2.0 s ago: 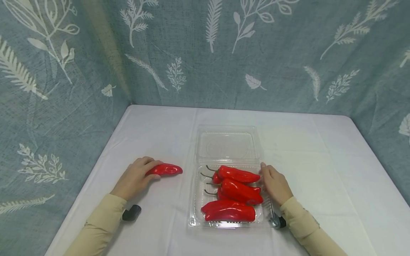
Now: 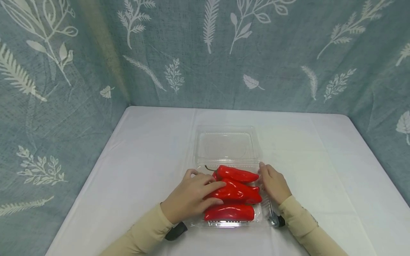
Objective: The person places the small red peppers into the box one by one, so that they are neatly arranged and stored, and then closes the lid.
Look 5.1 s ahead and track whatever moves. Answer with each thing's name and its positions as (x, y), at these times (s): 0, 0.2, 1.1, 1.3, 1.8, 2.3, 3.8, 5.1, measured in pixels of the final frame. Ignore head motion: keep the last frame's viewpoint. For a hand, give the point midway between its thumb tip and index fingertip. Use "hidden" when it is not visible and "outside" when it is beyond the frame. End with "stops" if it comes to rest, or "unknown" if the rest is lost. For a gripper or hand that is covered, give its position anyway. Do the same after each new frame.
small red pepper: (229, 190) (236, 196) (239, 198) (239, 198) (232, 198) stops
left hand: (216, 192) (222, 198) (225, 196) (221, 194) (186, 174) (182, 168) (189, 136) (180, 145)
right hand: (249, 167) (248, 168) (248, 168) (249, 168) (235, 170) (240, 164) (248, 138) (271, 145)

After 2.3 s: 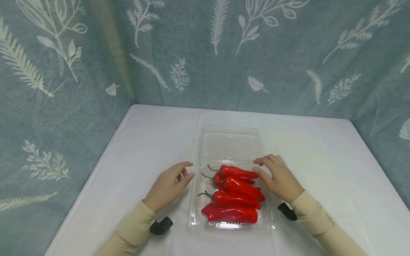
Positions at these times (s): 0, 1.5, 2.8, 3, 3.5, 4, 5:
clear plastic hinged box lid: (230, 145) (230, 145) (239, 145) (240, 156) (237, 182) (235, 192) (236, 187)
left hand: (186, 168) (193, 137) (185, 145) (182, 159) (179, 183) (183, 196) (187, 205)
right hand: (244, 165) (252, 140) (276, 147) (282, 165) (278, 195) (272, 209) (264, 216)

